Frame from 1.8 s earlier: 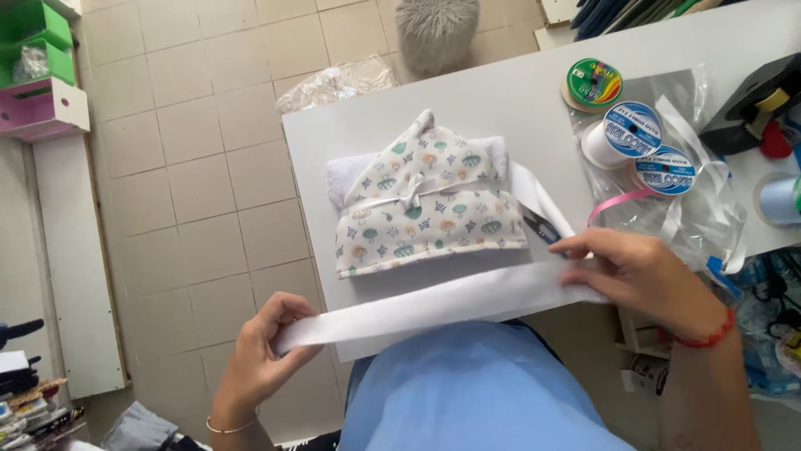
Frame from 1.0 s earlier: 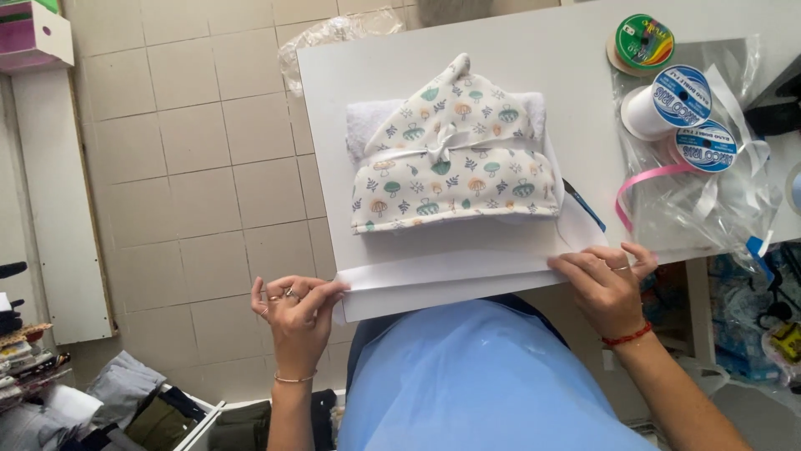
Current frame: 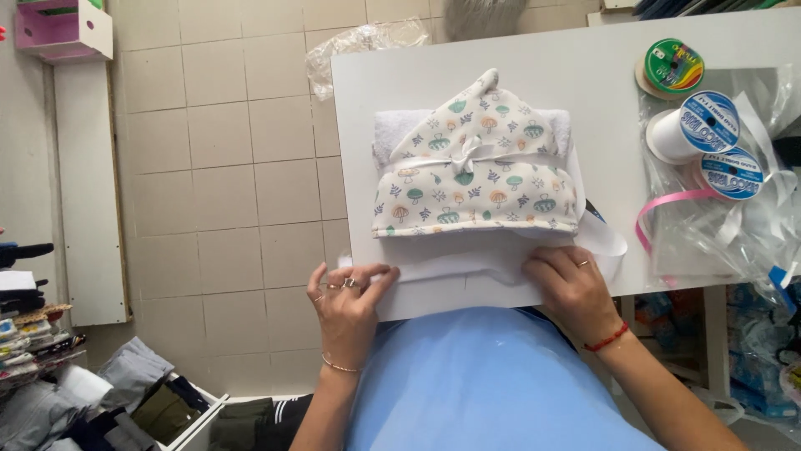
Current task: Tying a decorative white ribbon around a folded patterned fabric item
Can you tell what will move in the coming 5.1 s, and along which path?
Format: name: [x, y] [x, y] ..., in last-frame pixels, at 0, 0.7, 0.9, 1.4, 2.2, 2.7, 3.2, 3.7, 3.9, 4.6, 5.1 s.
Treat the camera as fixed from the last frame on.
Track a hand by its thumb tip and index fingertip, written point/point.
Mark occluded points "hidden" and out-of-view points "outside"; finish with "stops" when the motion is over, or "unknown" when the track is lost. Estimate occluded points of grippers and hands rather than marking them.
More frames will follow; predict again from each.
wide white satin ribbon: [476, 263] [475, 272] [486, 284] [508, 290] [504, 282] [511, 281] [492, 259] [487, 268] [489, 269] [481, 253] [489, 254]
left hand: [379, 280]/[398, 275] [384, 273]/[390, 274] [385, 287]/[391, 291] [380, 286]/[372, 297] [357, 287]/[346, 305] [314, 329]/[300, 327] [282, 278]/[284, 291] [317, 299]/[318, 288] [320, 313]/[321, 311] [312, 275]/[316, 272] [318, 269]/[318, 277]
right hand: [529, 271]/[526, 272] [530, 266]/[522, 263] [552, 274]/[544, 273] [616, 285]/[588, 274] [620, 261]/[612, 271] [646, 248]/[631, 248] [621, 243]/[612, 237] [616, 242]/[609, 243] [616, 235]/[607, 231] [616, 227]/[608, 226] [616, 232]/[606, 232]

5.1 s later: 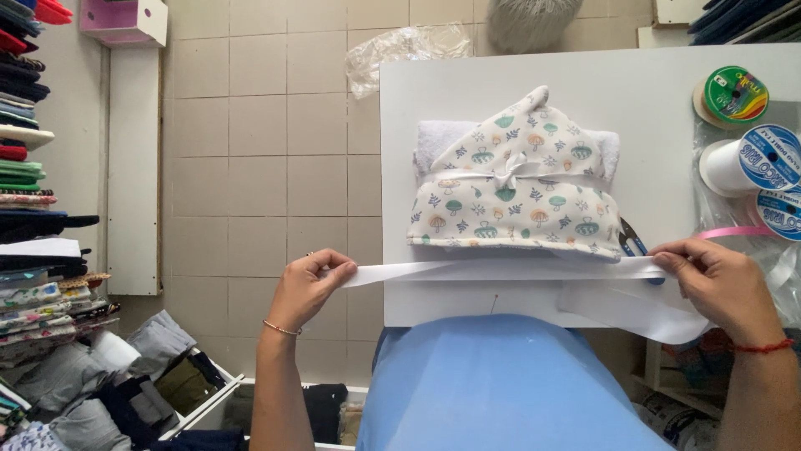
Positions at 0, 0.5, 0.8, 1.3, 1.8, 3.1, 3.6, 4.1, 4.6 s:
wide white satin ribbon: [526, 269] [523, 276] [528, 280] [546, 286] [544, 282] [388, 231] [640, 299] [634, 274] [642, 267]
folded patterned hooded towel: [514, 184] [514, 184] [514, 184] [514, 184] [514, 184] [514, 184] [514, 184] [520, 174] [515, 204]
left hand: [354, 267]/[353, 274] [336, 264]/[338, 279] [332, 259]/[327, 283] [342, 273]/[341, 278] [345, 271]/[345, 277] [362, 225]/[355, 224] [383, 218]/[412, 204] [386, 191]/[399, 209] [391, 178]/[398, 203]
right hand: [662, 259]/[651, 258] [658, 273]/[647, 269] [683, 280]/[666, 278] [722, 286]/[698, 280] [695, 286]/[689, 282] [629, 244]/[629, 242] [623, 237]/[613, 214] [623, 221]/[613, 219] [630, 215]/[619, 222]

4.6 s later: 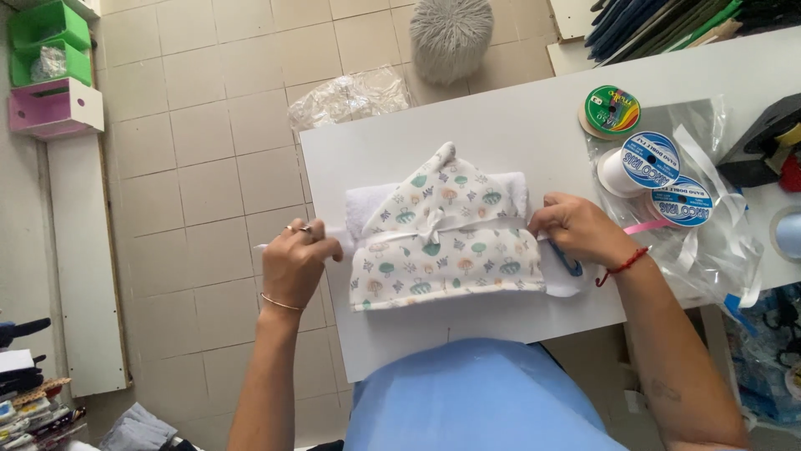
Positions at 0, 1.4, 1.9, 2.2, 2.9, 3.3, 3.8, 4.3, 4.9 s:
wide white satin ribbon: [561, 278] [548, 219] [549, 212] [558, 292] [536, 217] [545, 226] [557, 225] [482, 230] [457, 187]
left hand: [321, 237]/[332, 260] [258, 255]/[262, 255] [286, 260]/[288, 247] [348, 260]/[351, 233] [319, 252]/[312, 239] [307, 254]/[303, 255] [193, 280]/[185, 308] [468, 251]/[460, 178] [445, 178]/[424, 182]
right hand: [544, 230]/[536, 238] [582, 211]/[584, 207] [577, 209]/[574, 205] [530, 217]/[516, 201] [546, 211]/[551, 206] [547, 204]/[550, 203] [670, 204]/[657, 178] [452, 190]/[440, 176] [483, 133]/[476, 121]

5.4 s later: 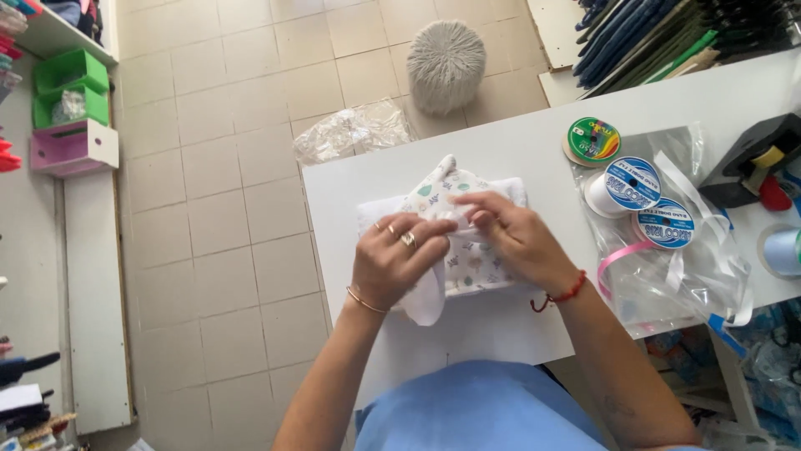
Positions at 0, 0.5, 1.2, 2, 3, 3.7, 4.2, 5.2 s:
wide white satin ribbon: [425, 291] [433, 323] [433, 214] [462, 226] [445, 251] [575, 246] [569, 263] [630, 258]
folded patterned hooded towel: [453, 238] [453, 238] [453, 238] [453, 238] [453, 238] [453, 238] [453, 238] [440, 249]
left hand: [456, 238]/[446, 243] [470, 277]/[465, 281] [430, 211]/[447, 233] [434, 216]/[447, 230] [415, 264]/[413, 260] [277, 307]/[278, 299] [230, 340]/[231, 330] [351, 294]/[354, 293]
right hand: [473, 213]/[451, 196] [460, 184]/[455, 176] [447, 187]/[445, 181] [476, 189]/[480, 184] [481, 244]/[481, 224] [719, 237]/[722, 229] [739, 241]/[777, 231] [499, 227]/[497, 215]

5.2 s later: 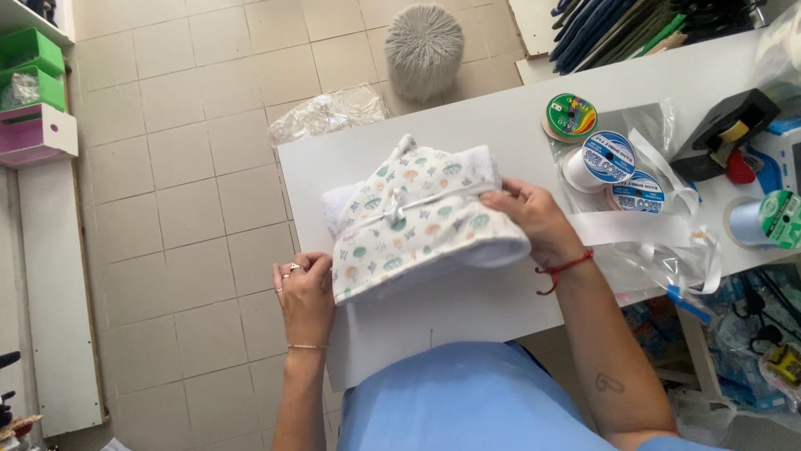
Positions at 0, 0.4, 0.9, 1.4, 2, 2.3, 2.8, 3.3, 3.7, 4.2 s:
wide white satin ribbon: [607, 227] [476, 232] [409, 261] [407, 272] [412, 271] [419, 273] [442, 269] [442, 277] [439, 268] [462, 258]
folded patterned hooded towel: [422, 219] [439, 146] stops
left hand: [332, 272]/[334, 270] [330, 311]/[331, 298] [355, 301]/[354, 296] [370, 303]/[345, 288] [351, 292]/[343, 281] [355, 288]/[352, 291] [438, 280]/[437, 258] [415, 296]/[410, 300] [376, 279]/[373, 283] [356, 273]/[355, 278]
right hand: [481, 195]/[479, 186] [513, 150]/[527, 127] [429, 264]/[426, 258] [425, 259]/[428, 257] [429, 254]/[435, 253] [436, 264]/[433, 256] [452, 269]/[444, 253] [464, 262]/[459, 257] [478, 259]/[474, 252] [514, 252]/[509, 244]

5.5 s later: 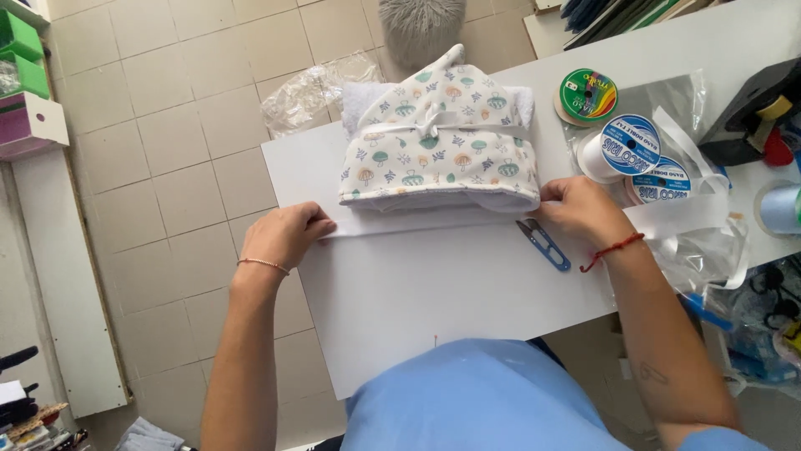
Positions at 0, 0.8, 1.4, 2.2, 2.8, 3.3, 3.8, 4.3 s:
wide white satin ribbon: [451, 222] [664, 200] [633, 195] [633, 195] [633, 188] [528, 201] [564, 205] [576, 227]
folded patterned hooded towel: [438, 140] [429, 182] [419, 195] [420, 196] [421, 224] [423, 213] stops
left hand: [330, 228]/[326, 233] [316, 234]/[319, 239] [317, 225]/[311, 217] [316, 224]/[329, 202] [322, 245]/[318, 243] [276, 262]/[277, 253] [223, 273]/[229, 282] [163, 290]/[177, 289]
right hand: [530, 208]/[534, 205] [514, 205]/[514, 207] [516, 201]/[507, 190] [498, 202]/[496, 156] [508, 203]/[486, 176] [546, 195]/[541, 187] [637, 200]/[625, 194] [648, 239]/[643, 238]

